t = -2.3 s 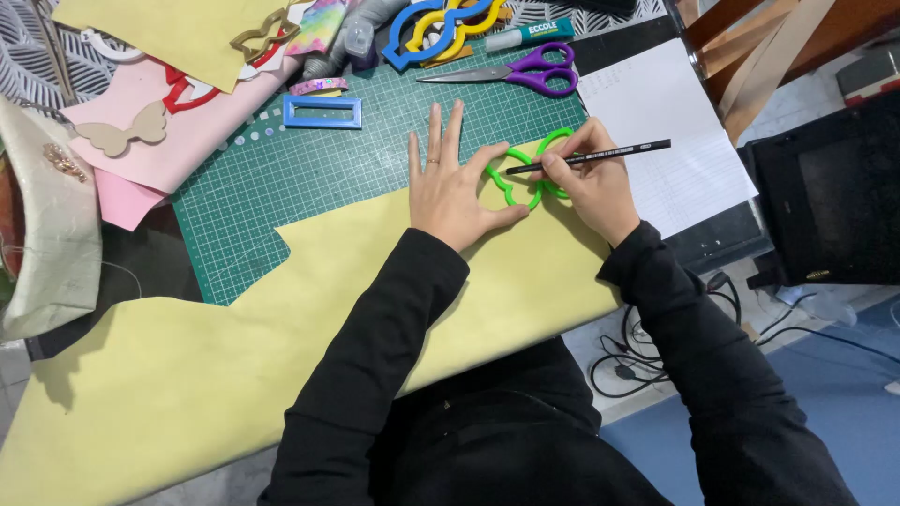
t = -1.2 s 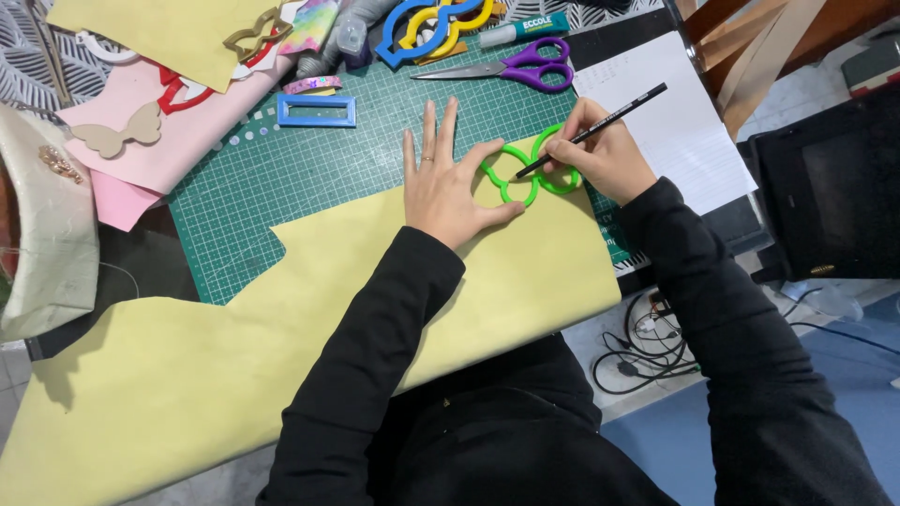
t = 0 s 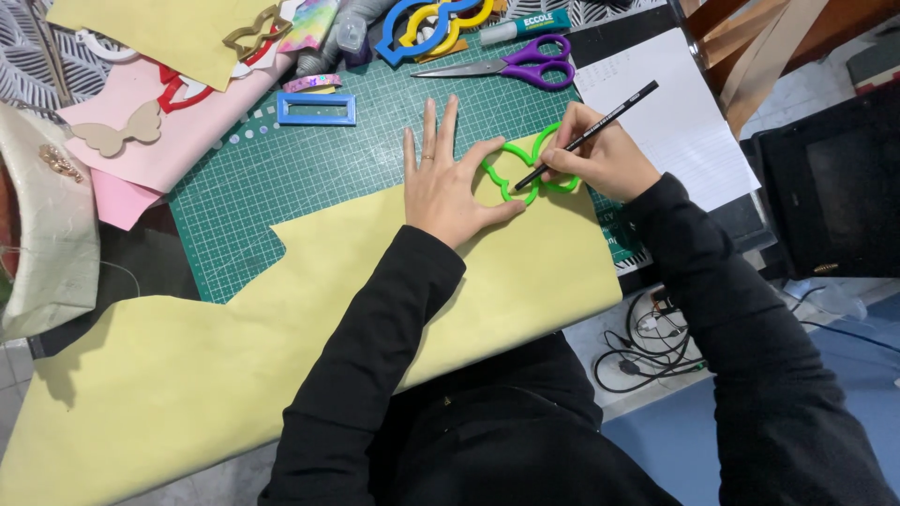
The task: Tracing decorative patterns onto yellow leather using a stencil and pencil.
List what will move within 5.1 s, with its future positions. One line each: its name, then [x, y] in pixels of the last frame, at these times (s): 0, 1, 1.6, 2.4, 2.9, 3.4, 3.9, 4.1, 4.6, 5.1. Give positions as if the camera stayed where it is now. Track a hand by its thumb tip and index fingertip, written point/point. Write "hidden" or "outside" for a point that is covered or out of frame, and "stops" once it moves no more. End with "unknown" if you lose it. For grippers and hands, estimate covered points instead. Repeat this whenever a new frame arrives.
black pencil: [586, 136] [520, 93] [610, 85] [593, 99] [612, 95] [614, 163] [619, 157] [644, 151] [599, 159] [597, 160]
left hand: [526, 206]/[500, 142] [518, 209]/[500, 146] [520, 207]/[498, 144] [520, 207]/[498, 144] [521, 209]/[496, 144] [525, 209]/[499, 144] [524, 208]/[502, 144] [524, 208]/[501, 143] [521, 206]/[501, 145] [553, 187]/[548, 133]
right hand: [547, 156]/[561, 147] [521, 141]/[522, 117] [567, 123]/[581, 104] [551, 134]/[569, 116] [566, 126]/[584, 117] [553, 161]/[579, 159] [564, 153]/[586, 155] [585, 139]/[608, 144] [556, 184]/[564, 127] [554, 190]/[566, 125]

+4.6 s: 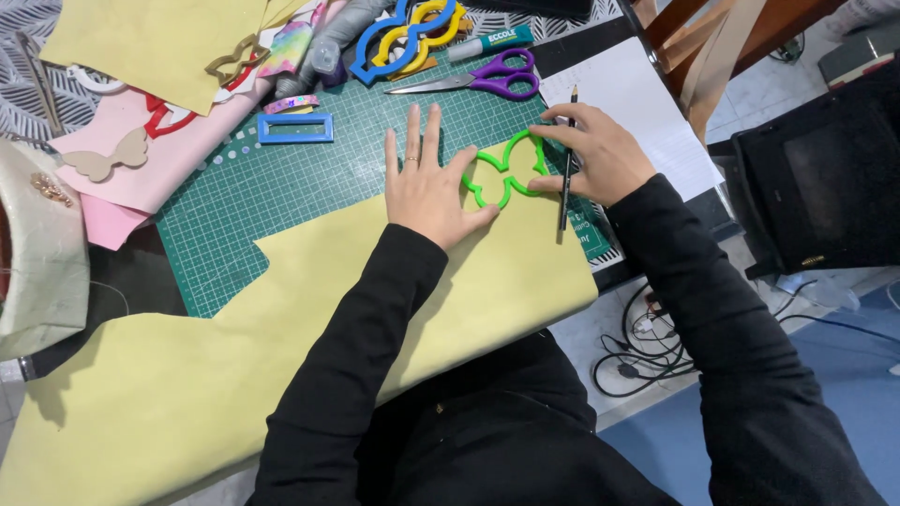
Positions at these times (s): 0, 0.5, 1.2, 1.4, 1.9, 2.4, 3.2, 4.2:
black pencil: [568, 159] [566, 160] [587, 120] [585, 118] [580, 115] [586, 120] [600, 151] [590, 128]
left hand: [498, 209]/[474, 152] [527, 188]/[519, 138] stops
right hand: [529, 186]/[532, 130] [528, 192]/[534, 129] [541, 141]/[561, 129] [539, 141]/[558, 128] [534, 142]/[554, 127] [537, 137]/[554, 127] [547, 165]/[568, 153] [547, 164]/[563, 150]

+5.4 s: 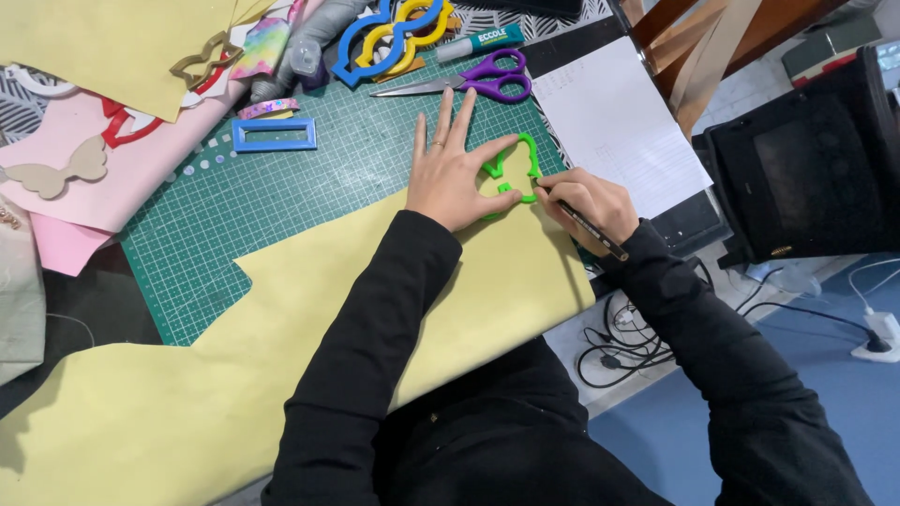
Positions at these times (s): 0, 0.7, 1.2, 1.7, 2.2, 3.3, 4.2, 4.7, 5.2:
green butterfly stencil: [499, 179] [500, 178] [501, 177] [500, 177] [500, 178] [501, 178] [497, 175] [485, 174] [424, 211]
black pencil: [581, 221] [580, 221] [571, 75] [561, 82] [544, 78] [527, 105] [558, 166] [544, 160] [523, 174]
left hand: [515, 196]/[513, 136] [516, 195]/[514, 136] [517, 198]/[513, 138] [517, 197]/[513, 136] [518, 197]/[512, 135] [517, 197]/[510, 138] [515, 204]/[487, 111] [445, 263]/[417, 196] [396, 227]/[398, 204]
right hand: [541, 197]/[554, 198] [539, 197]/[551, 199] [539, 127]/[548, 103] [533, 132]/[540, 106] [528, 133]/[536, 115] [524, 132]/[523, 115] [528, 212]/[513, 127] [519, 205]/[504, 126] [468, 194]/[445, 167]

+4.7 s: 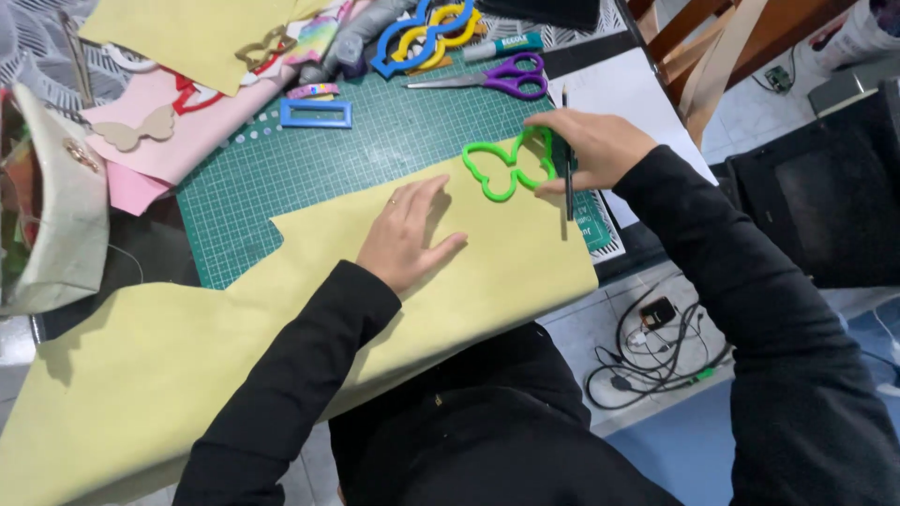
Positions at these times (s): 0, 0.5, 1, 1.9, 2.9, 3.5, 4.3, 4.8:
green butterfly stencil: [510, 164] [453, 184] [456, 190] [452, 189] stops
black pencil: [567, 155] [545, 155] [547, 168] [521, 161] [521, 162] [519, 162] [528, 154] [508, 191]
left hand: [467, 240]/[447, 175] [427, 196]/[430, 176] [444, 202]/[402, 238] [441, 237]/[413, 171] [436, 235]/[412, 172] [443, 233]/[413, 176] [442, 232]/[423, 173] [440, 232]/[421, 173]
right hand: [540, 195]/[532, 121] [494, 167]/[475, 148] [502, 193]/[497, 142] [499, 212]/[477, 142] [496, 214]/[476, 142] [495, 217]/[475, 148] [500, 204]/[482, 123] [466, 193]/[479, 184]

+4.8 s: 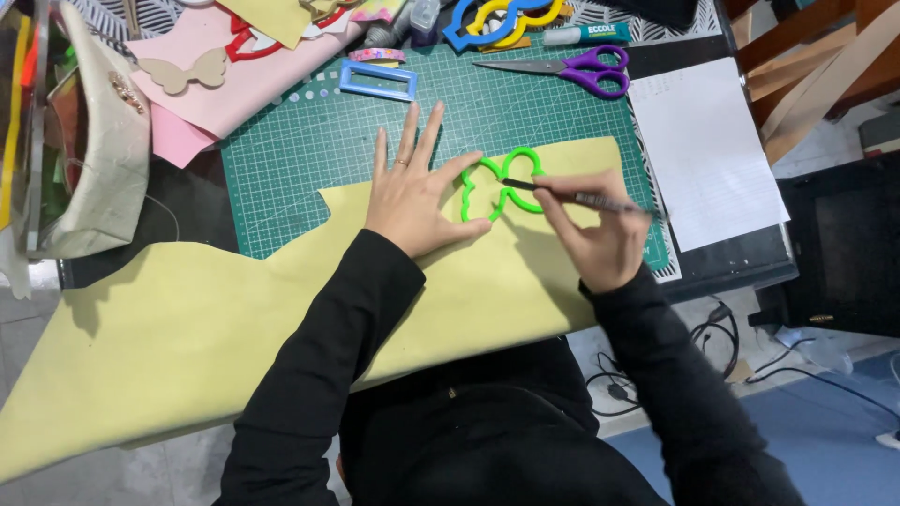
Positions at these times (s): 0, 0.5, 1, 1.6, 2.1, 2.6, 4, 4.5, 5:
black pencil: [579, 198] [524, 251] [523, 251] [517, 242] [508, 226] [548, 211] [531, 176] [557, 156] [564, 157]
right hand: [533, 191]/[551, 185] [506, 218]/[513, 233] [506, 219]/[516, 235] [505, 209]/[511, 228] [488, 200]/[501, 210] [520, 191]/[531, 189] [487, 162]/[503, 167] [508, 159]/[526, 162] [515, 162]/[533, 163]

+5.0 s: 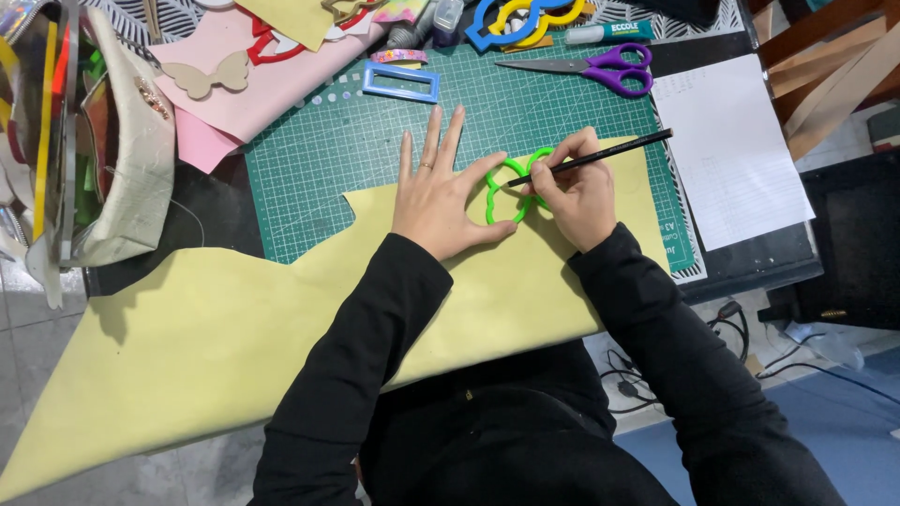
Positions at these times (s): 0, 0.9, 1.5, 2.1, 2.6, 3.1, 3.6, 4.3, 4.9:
black pencil: [586, 159] [576, 169] [575, 169] [570, 169] [539, 134] [520, 111] [529, 101] [568, 82] [611, 200]
right hand: [537, 164]/[555, 165] [524, 173]/[544, 174] [525, 177]/[542, 179] [518, 186]/[537, 182] [513, 178]/[522, 164] [514, 163]/[518, 144] [517, 152]/[525, 135] [542, 130]/[549, 115] [561, 210]/[554, 145]

